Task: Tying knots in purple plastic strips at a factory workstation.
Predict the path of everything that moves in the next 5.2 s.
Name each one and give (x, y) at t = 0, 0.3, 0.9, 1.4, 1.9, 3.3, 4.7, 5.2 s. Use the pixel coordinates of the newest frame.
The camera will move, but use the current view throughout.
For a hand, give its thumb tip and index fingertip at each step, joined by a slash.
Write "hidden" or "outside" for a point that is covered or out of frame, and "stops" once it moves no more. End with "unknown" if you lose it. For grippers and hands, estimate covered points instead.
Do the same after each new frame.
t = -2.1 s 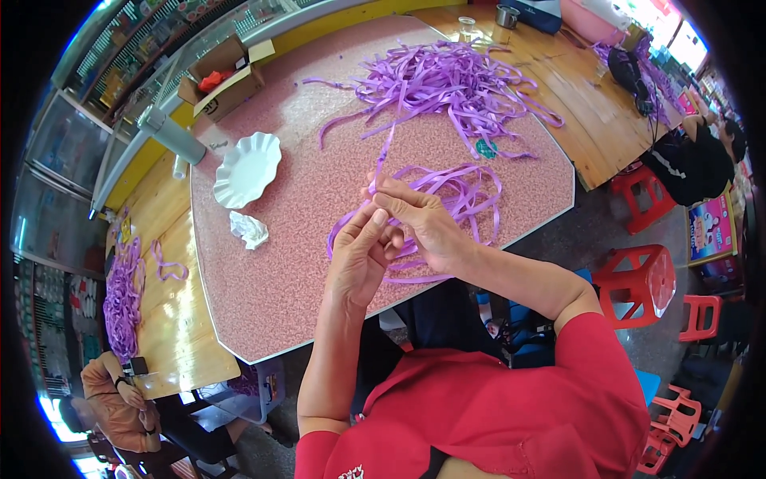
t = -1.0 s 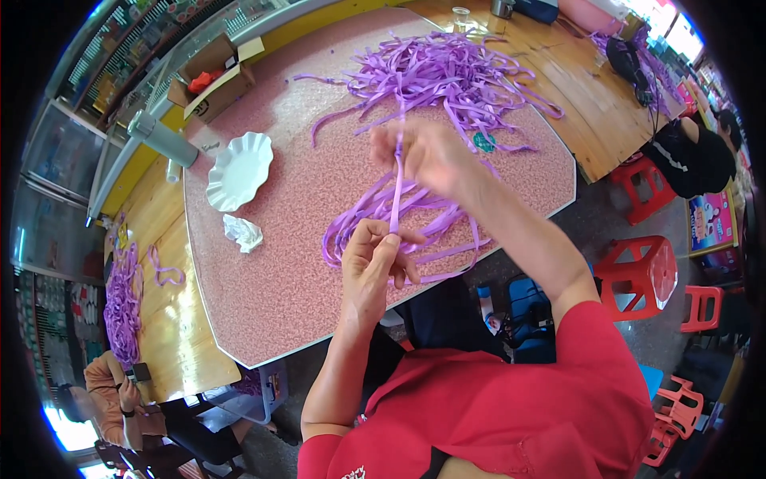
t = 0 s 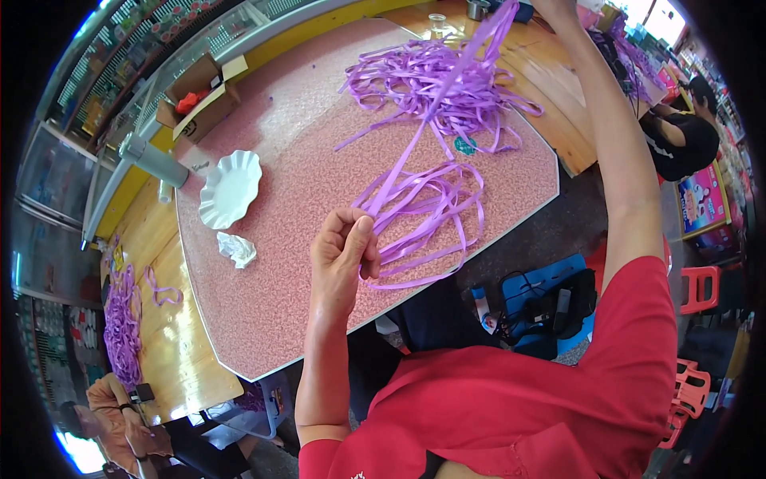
purple ribbon strip with small beads: (461, 66) (531, 69) (441, 172) (435, 174) (442, 171) (458, 182) (443, 255) (445, 256)
left hand: (365, 217)/(369, 222) (358, 222)/(361, 225) (337, 227)/(333, 221) (253, 197)/(230, 191) (311, 211)/(320, 216) (366, 233)/(378, 237) (380, 239)/(378, 239) (379, 244)/(379, 242)
right hand: outside (534, 17)/(531, 6) (336, 237)/(325, 224) (332, 190)/(339, 184) (342, 201)/(339, 195) (387, 238)/(379, 231) (380, 223)/(381, 230) (381, 227)/(385, 236)

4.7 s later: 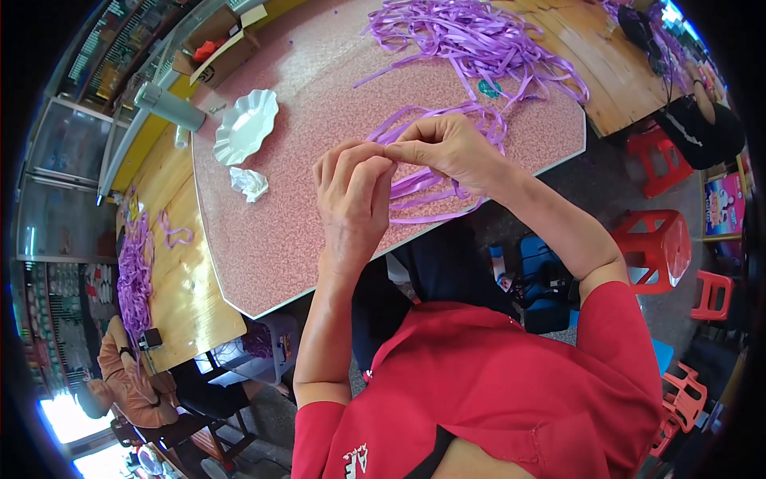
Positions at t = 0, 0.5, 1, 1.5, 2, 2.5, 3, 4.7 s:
purple ribbon strip with small beads: (457, 187) (459, 188) (389, 159) (385, 155) (383, 156) (446, 188) (390, 153) (495, 140)
left hand: (392, 167)/(388, 164) (390, 172)/(390, 169) (376, 161)/(379, 160) (372, 157)/(384, 153) (383, 162)/(378, 158) (384, 162)/(382, 152) (387, 162)/(375, 158) (389, 201)/(385, 201)
right hand: (391, 147)/(393, 157) (393, 153)/(397, 164) (397, 152)/(393, 154) (404, 157)/(396, 149) (396, 157)/(393, 149) (399, 141)/(395, 149) (402, 158)/(396, 150) (402, 189)/(405, 183)

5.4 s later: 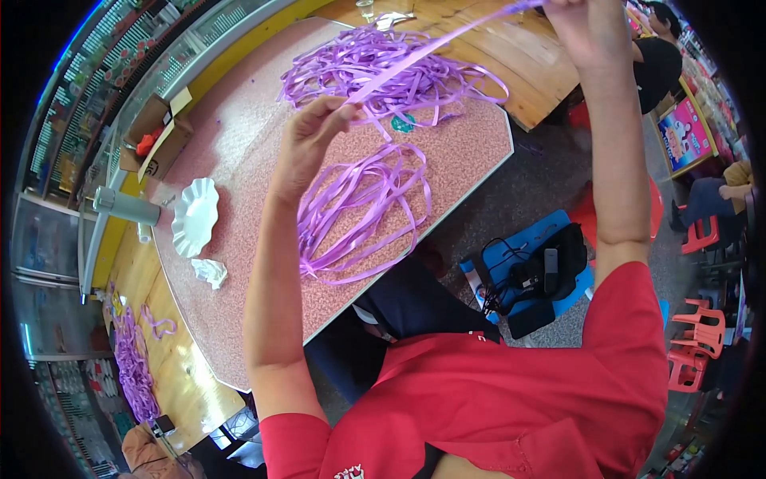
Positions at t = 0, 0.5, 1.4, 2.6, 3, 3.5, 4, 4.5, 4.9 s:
purple ribbon strip with small beads: (431, 48) (379, 130) (327, 132) (323, 185) (406, 189) (403, 202) (409, 200) stops
left hand: (356, 113)/(364, 109) (283, 160)/(284, 158) (301, 167)/(307, 163) (300, 220)/(311, 213) (285, 259)/(291, 251) (276, 254)/(311, 263) (275, 253)/(300, 255) (286, 252)/(307, 256) (285, 252)/(305, 253)

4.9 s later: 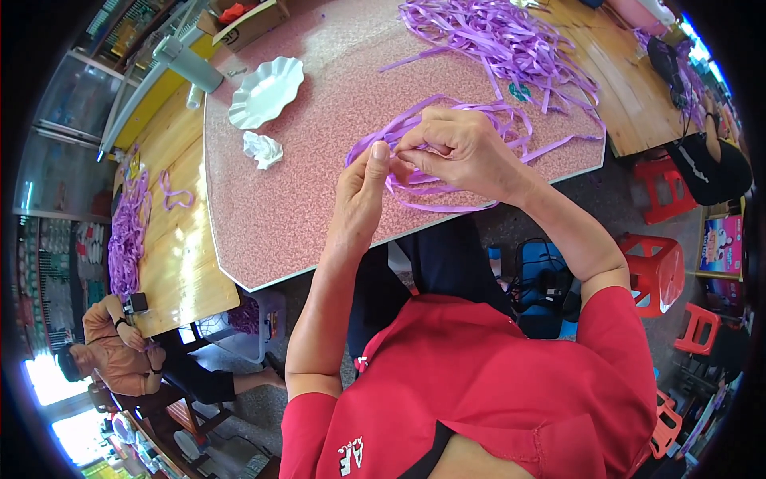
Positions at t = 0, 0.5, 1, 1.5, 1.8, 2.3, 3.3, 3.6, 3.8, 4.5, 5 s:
left hand: (382, 148)/(397, 161) (392, 169)/(389, 162) (392, 159)/(384, 157) (393, 165)/(389, 159) (372, 149)/(383, 144) (376, 153)/(383, 140) (394, 149)/(379, 140) (393, 152)/(383, 144) (390, 153)/(381, 147) (399, 157)/(391, 156) (403, 165)/(387, 145)
right hand: (409, 158)/(405, 148) (411, 140)/(402, 134) (400, 142)/(397, 149) (398, 142)/(395, 151) (399, 150)/(392, 143) (406, 151)/(395, 142) (404, 138)/(401, 144) (402, 139)/(402, 142) (402, 145)/(400, 141) (412, 153)/(406, 144) (420, 143)/(420, 145)

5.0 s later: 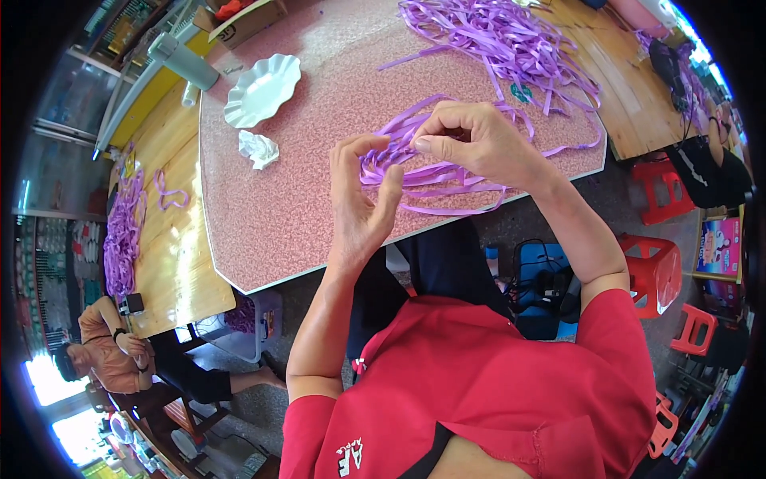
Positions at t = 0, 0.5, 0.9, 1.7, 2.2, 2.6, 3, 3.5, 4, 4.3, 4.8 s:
purple ribbon strip with small beads: (551, 152) (548, 154) (550, 153) (545, 157) (460, 173) (477, 209) (464, 224) (448, 195) (415, 161) (419, 173) (430, 174)
left hand: (400, 168)/(384, 147) (392, 181)/(388, 176) (341, 190)/(352, 190) (345, 178)/(354, 192) (303, 186)/(307, 199) (460, 210)/(489, 166) (457, 204)/(463, 184) (409, 198)/(409, 198) (229, 217)/(232, 221) (212, 236)/(217, 244) (226, 225)/(211, 213)
right hand: (418, 146)/(418, 147) (410, 160)/(410, 154) (419, 137)/(424, 135) (406, 166)/(401, 155) (580, 145)/(578, 133) (498, 200)/(479, 166) (469, 200)/(451, 160) (488, 191)/(488, 181) (582, 141)/(585, 145) (586, 140)/(586, 145) (565, 139)/(559, 124)

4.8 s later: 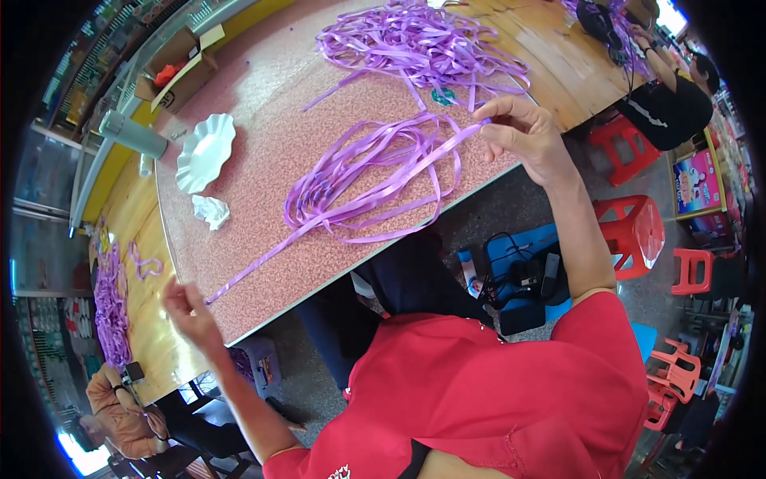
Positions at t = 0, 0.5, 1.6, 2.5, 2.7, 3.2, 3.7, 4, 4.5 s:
purple ribbon strip with small beads: (359, 204) (339, 216) (362, 199) (356, 204) (359, 206) (363, 204) (359, 212) stops
left hand: (196, 285)/(180, 276) (420, 190)/(442, 152) (339, 210)/(350, 190) (352, 218)/(351, 205) (353, 217)/(351, 207) (356, 220)/(357, 208) (353, 222)/(352, 209) (356, 219)/(354, 213) (360, 221)/(357, 216)
right hand: (486, 132)/(477, 120) (461, 184)/(456, 163) (413, 185)/(393, 174) (366, 205)/(358, 196) (369, 200)/(362, 198) (376, 192)/(367, 188) (376, 210)/(364, 201) stops

